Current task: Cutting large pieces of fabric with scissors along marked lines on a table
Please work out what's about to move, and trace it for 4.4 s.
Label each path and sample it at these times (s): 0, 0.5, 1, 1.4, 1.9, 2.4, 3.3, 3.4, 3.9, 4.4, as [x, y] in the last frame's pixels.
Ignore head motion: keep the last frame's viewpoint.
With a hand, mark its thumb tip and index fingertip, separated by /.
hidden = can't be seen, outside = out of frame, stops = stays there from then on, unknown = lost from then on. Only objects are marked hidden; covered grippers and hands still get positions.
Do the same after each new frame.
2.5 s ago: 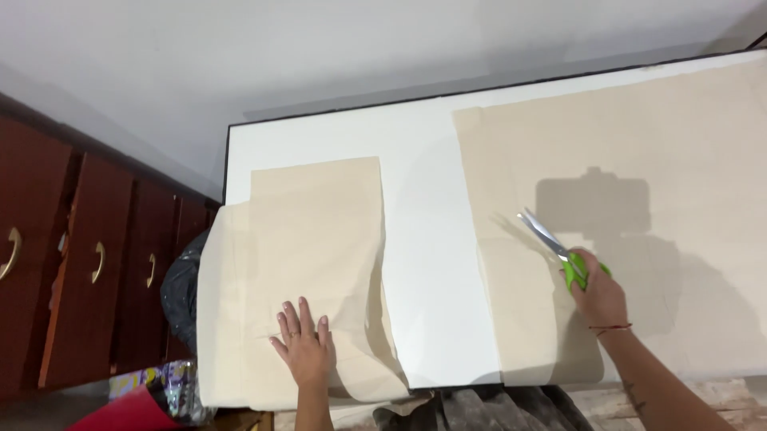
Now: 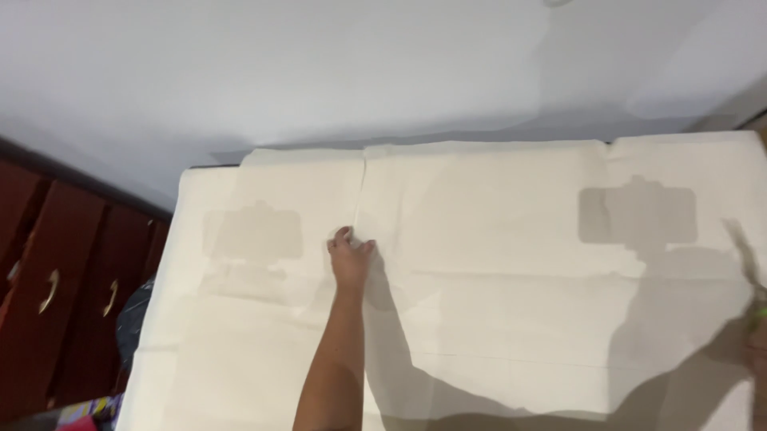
green-handled scissors: hidden hidden [638, 299] [616, 273] [591, 374] outside outside outside outside outside
large cream fabric with marked lines: [539, 293] [522, 274] [494, 286] stops
left hand: [373, 242]/[346, 229] [305, 150]/[309, 160] [405, 339]/[395, 300] [399, 341]/[386, 308] [440, 412]/[438, 375] outside/[437, 412] outside/[438, 428] outside/[439, 426] stops

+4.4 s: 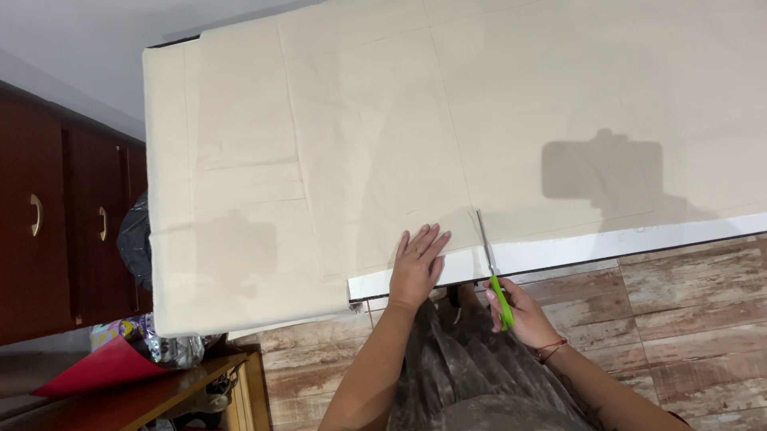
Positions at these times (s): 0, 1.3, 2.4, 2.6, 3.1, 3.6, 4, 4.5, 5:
green-handled scissors: [493, 273] [493, 253] [489, 235] [489, 232] [489, 232] [488, 218] [486, 212] [484, 198] [478, 177]
left hand: [440, 256]/[450, 234] [472, 247]/[477, 249] [477, 251]/[477, 254] [477, 251]/[477, 254] [476, 252]/[476, 254] [475, 256]/[476, 259] [473, 258]/[475, 261] [469, 258]/[470, 265] [467, 264]/[470, 264]
right hand: [488, 292]/[484, 292] [490, 274]/[477, 266] [483, 251]/[479, 256] [484, 249]/[480, 255] [483, 250]/[479, 253] [481, 234]/[478, 238] [479, 229]/[481, 230] [478, 213]/[477, 220] [471, 191]/[470, 189]

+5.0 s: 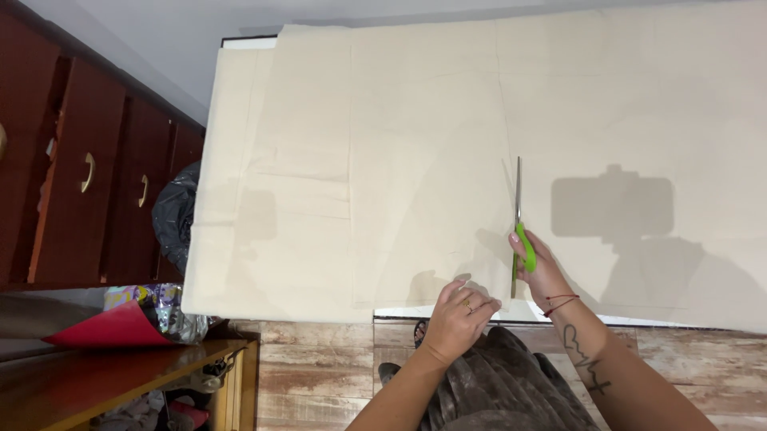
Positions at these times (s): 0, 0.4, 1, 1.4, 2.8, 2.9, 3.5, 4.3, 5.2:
green-handled scissors: [519, 220] [516, 221] [515, 200] [512, 199] [514, 168] [515, 165] [515, 147] [513, 128] [516, 114]
large cream fabric with marked lines: [518, 165] [516, 166] [517, 164] [514, 166] [509, 166] [508, 166] [507, 169] [504, 170] [501, 174]
left hand: [494, 305]/[498, 306] [494, 308]/[496, 307] [493, 310]/[495, 310] [492, 314]/[495, 314] [493, 320]/[496, 324] [494, 321]/[497, 324] [494, 324]/[497, 327] [493, 329]/[497, 333] [497, 328]/[497, 336]
right hand: [510, 233]/[507, 229] [505, 237]/[509, 252] [506, 213]/[511, 230] [503, 213]/[503, 227] [505, 181]/[506, 195] [505, 177]/[506, 191] [508, 158]/[505, 172] [507, 138]/[502, 145] [510, 120]/[509, 136]

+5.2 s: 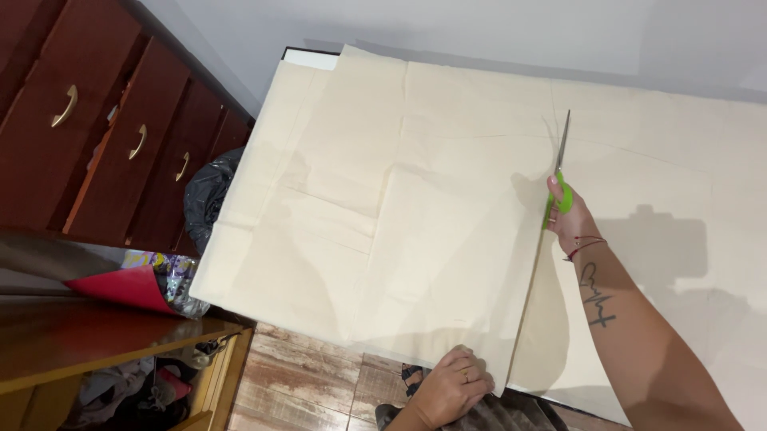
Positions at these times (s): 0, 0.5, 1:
green-handled scissors: [558, 171] [556, 173] [561, 147]
right hand: [551, 176]/[546, 190] [546, 180]/[545, 200] [553, 151]/[548, 165]

